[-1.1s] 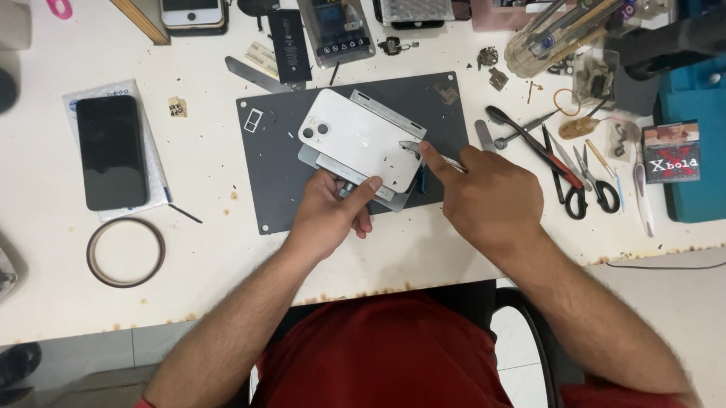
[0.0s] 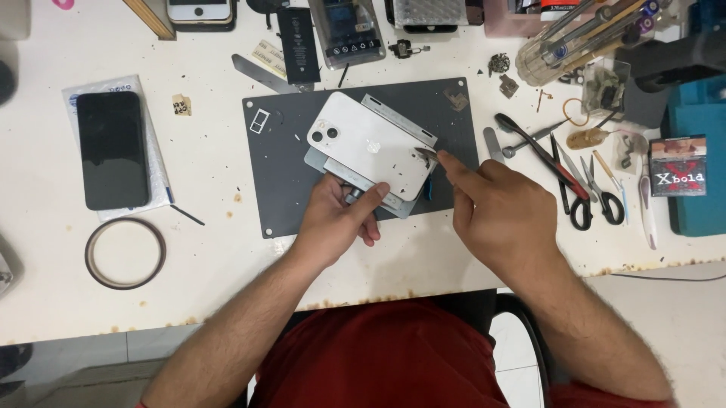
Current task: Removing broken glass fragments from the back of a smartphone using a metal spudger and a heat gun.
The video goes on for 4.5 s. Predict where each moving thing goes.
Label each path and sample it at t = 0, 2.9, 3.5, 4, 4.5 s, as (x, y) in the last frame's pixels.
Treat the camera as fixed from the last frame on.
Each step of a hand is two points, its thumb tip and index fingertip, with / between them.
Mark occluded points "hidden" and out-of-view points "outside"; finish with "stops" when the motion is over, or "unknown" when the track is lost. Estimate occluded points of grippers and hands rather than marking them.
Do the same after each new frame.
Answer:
white smartphone in metal clamp: (371, 146) (391, 187) stops
thin metal spudger: (438, 159) (465, 231) (476, 201) (447, 172) (443, 175)
right hand: (466, 177)/(451, 163) (476, 240)/(472, 232) (481, 213)/(481, 188) (467, 194)/(453, 171) (461, 193)/(446, 171)

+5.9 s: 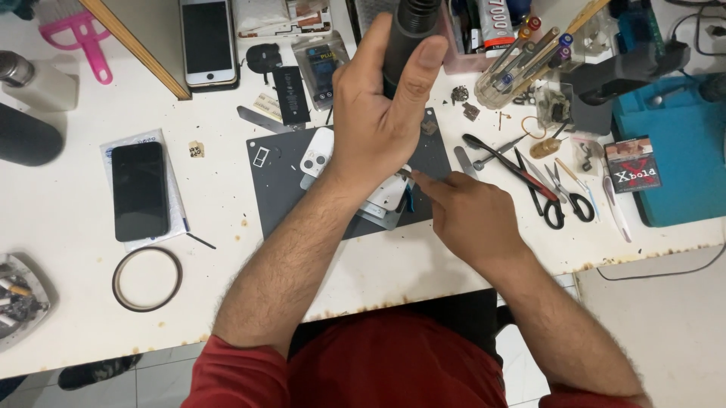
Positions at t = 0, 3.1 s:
thin metal spudger: (413, 177) (426, 189)
right hand: (447, 199)/(416, 171) (446, 209)/(431, 189)

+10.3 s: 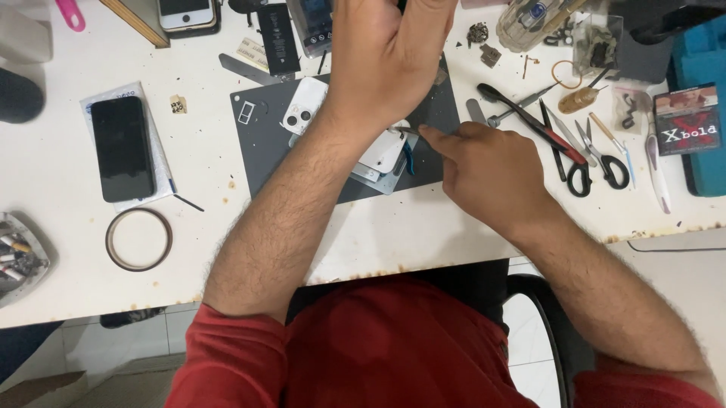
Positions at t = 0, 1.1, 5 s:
left hand: outside/(424, 33) outside/(431, 40) (650, 87)/outside
right hand: (463, 157)/(422, 127) (479, 136)/(417, 128) unknown

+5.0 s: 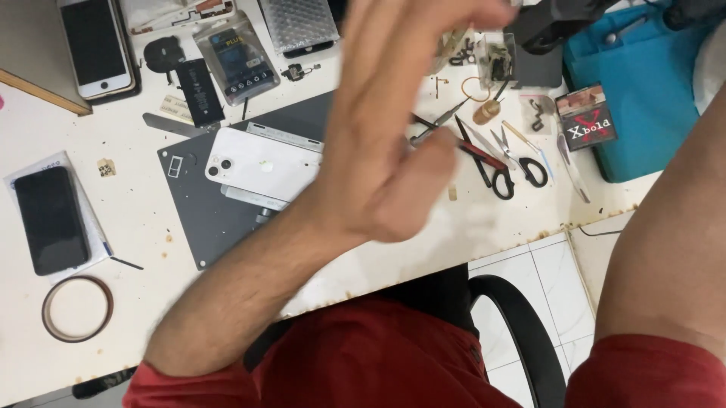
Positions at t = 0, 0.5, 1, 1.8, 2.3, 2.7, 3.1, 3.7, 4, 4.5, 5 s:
white smartphone in metal clamp: (265, 165) (265, 165) (265, 165) (270, 166) (271, 167) (268, 169) (266, 168) (266, 169) (268, 168) (273, 176) (273, 184)
thin metal spudger: hidden hidden hidden (336, 165) (336, 167) (348, 172) (341, 164) (332, 169) (342, 170) (343, 156) (320, 170)
left hand: (464, 127)/outside (242, 232)/(262, 223) (277, 234)/(274, 272) (276, 195)/(284, 196) (282, 198)/(283, 196) (281, 199)/(280, 195) (274, 194)/(279, 192) (278, 191)/(284, 190) (280, 192)/(285, 196) (277, 201)/(283, 199) (286, 210)/(298, 209)

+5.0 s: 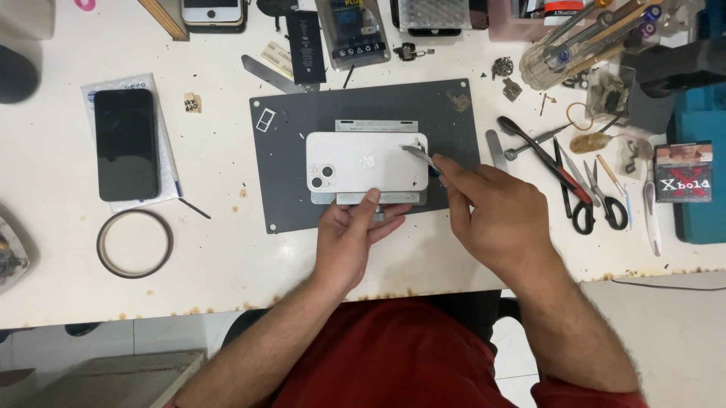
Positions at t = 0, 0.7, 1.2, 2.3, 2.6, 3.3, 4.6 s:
thin metal spudger: (429, 161) (430, 162) (432, 158) (430, 162) (420, 152) (424, 150) (417, 150)
left hand: (374, 192)/(378, 193) (393, 191)/(404, 203) (392, 194)/(402, 207) (391, 195)/(400, 209) (393, 193)/(400, 206) (390, 190)/(404, 203) (396, 196)/(403, 202)
right hand: (451, 175)/(442, 164) (458, 194)/(444, 169) (462, 186)/(446, 162) (455, 187)/(436, 163) (454, 174)/(437, 162) stops

